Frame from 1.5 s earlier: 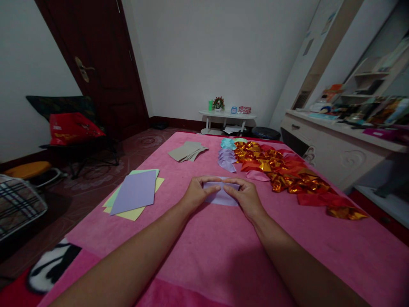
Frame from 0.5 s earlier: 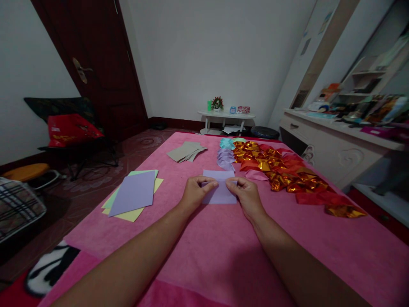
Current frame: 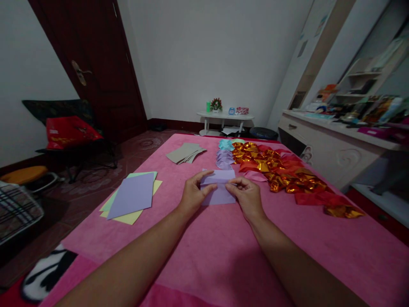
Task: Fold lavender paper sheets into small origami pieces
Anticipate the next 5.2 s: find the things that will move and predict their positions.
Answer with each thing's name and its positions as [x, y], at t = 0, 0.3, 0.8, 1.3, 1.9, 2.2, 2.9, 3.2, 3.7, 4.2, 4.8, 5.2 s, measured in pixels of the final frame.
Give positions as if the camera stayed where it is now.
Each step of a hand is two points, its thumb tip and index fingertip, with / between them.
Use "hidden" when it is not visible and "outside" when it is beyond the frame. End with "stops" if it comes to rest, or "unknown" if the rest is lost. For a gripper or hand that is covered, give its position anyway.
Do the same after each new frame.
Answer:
lavender folded paper sheet: [218, 188] [218, 185] [218, 187] [218, 188] [218, 188] [218, 185] [223, 189] [223, 189] [223, 189] [223, 192] [221, 198] [222, 200]
left hand: [216, 186]/[214, 174] [215, 185]/[214, 176] [215, 185]/[215, 181] [215, 185]/[215, 180] [215, 184]/[213, 182] [213, 182]/[213, 183] [212, 181]/[213, 182] [212, 181]/[212, 182] [210, 179]/[209, 181] [211, 179]/[207, 184] [206, 190]/[214, 188] [214, 194]/[219, 192]
right hand: [226, 185]/[229, 184] [230, 183]/[229, 180] [231, 181]/[232, 179] [231, 181]/[230, 181] [232, 181]/[231, 180] [232, 181]/[231, 177] [236, 179]/[238, 179] [237, 179]/[239, 179] [236, 179]/[239, 179] [236, 179]/[239, 180] [233, 188]/[236, 190] [232, 189]/[233, 190]

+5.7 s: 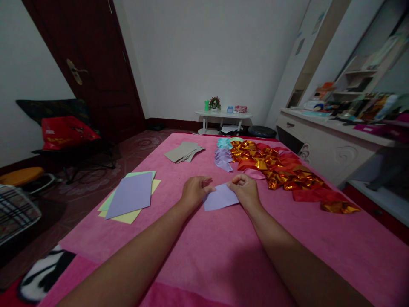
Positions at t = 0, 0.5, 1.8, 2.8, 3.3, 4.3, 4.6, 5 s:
lavender folded paper sheet: [220, 197] [218, 198] [218, 201] [216, 196] [221, 198] [218, 190] [219, 190] [212, 190]
left hand: [214, 188]/[213, 180] [214, 186]/[211, 189] [220, 189]/[217, 191] [211, 184]/[209, 187] [223, 189]/[218, 189] [215, 178]/[208, 184] [212, 174]/[205, 185] [206, 171]/[201, 181]
right hand: [227, 183]/[234, 183] [224, 184]/[225, 181] [221, 188]/[219, 189] [224, 184]/[226, 189] [225, 184]/[222, 188] [224, 183]/[224, 186] [227, 181]/[225, 188] [222, 183]/[224, 193]

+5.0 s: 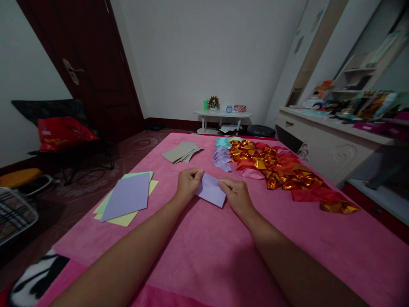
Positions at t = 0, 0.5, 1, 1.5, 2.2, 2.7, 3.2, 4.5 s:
lavender folded paper sheet: [211, 190] [214, 168] [206, 168] [216, 184] [217, 184] [219, 176] [220, 178] [213, 170]
left hand: [204, 171]/[199, 181] [197, 163]/[199, 170] [206, 168]/[204, 175] [216, 177]/[213, 182] [206, 170]/[198, 182] [206, 167]/[213, 174] [215, 180]/[216, 174] [202, 176]/[213, 169]
right hand: [220, 184]/[222, 194] [225, 168]/[222, 166] [210, 182]/[205, 173] [222, 170]/[222, 171] [227, 170]/[228, 179] [230, 167]/[226, 170] [231, 168]/[228, 171] [226, 165]/[217, 166]

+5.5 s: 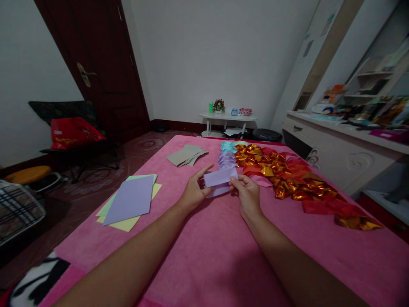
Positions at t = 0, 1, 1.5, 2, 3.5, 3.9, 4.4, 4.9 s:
lavender folded paper sheet: [220, 181] [217, 189] [215, 185] [212, 184] stops
left hand: [216, 189]/[215, 166] [207, 177]/[203, 170] [206, 179]/[209, 174] [207, 179]/[208, 174] [200, 186]/[202, 185] [200, 191]/[197, 194] [204, 192]/[194, 192] [204, 185]/[203, 188]
right hand: [232, 177]/[232, 178] [230, 180]/[235, 174] [231, 182]/[224, 177] [223, 185]/[221, 178] [222, 189]/[226, 198] [222, 188]/[226, 196] [222, 189]/[225, 195] [221, 189]/[220, 192]

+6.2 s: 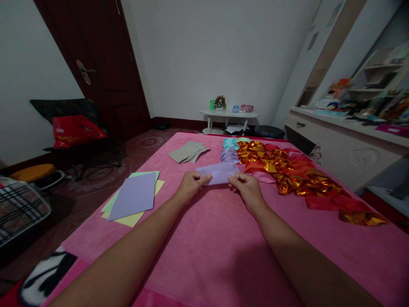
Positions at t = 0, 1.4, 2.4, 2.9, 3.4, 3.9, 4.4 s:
left hand: [213, 176]/[209, 186] [218, 181]/[217, 184] [212, 175]/[210, 182] [210, 173]/[213, 178] stops
right hand: [229, 176]/[230, 185] [253, 165]/[233, 170] [234, 175]/[230, 180] [230, 176]/[233, 185] [229, 178]/[237, 187] [228, 179]/[227, 173] [230, 178]/[234, 186]

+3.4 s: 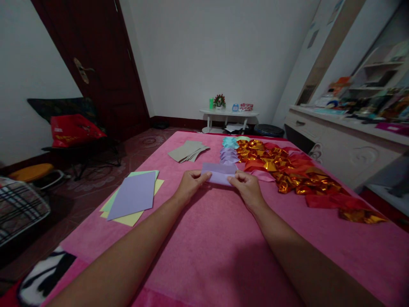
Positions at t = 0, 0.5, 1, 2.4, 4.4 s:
left hand: [213, 174]/[214, 177] [215, 180]/[216, 179] [213, 177]/[213, 178] [210, 173]/[208, 180] [212, 186]/[217, 187]
right hand: [228, 177]/[237, 186] [228, 178]/[226, 172] [229, 177]/[234, 185] [230, 177]/[237, 181] unknown

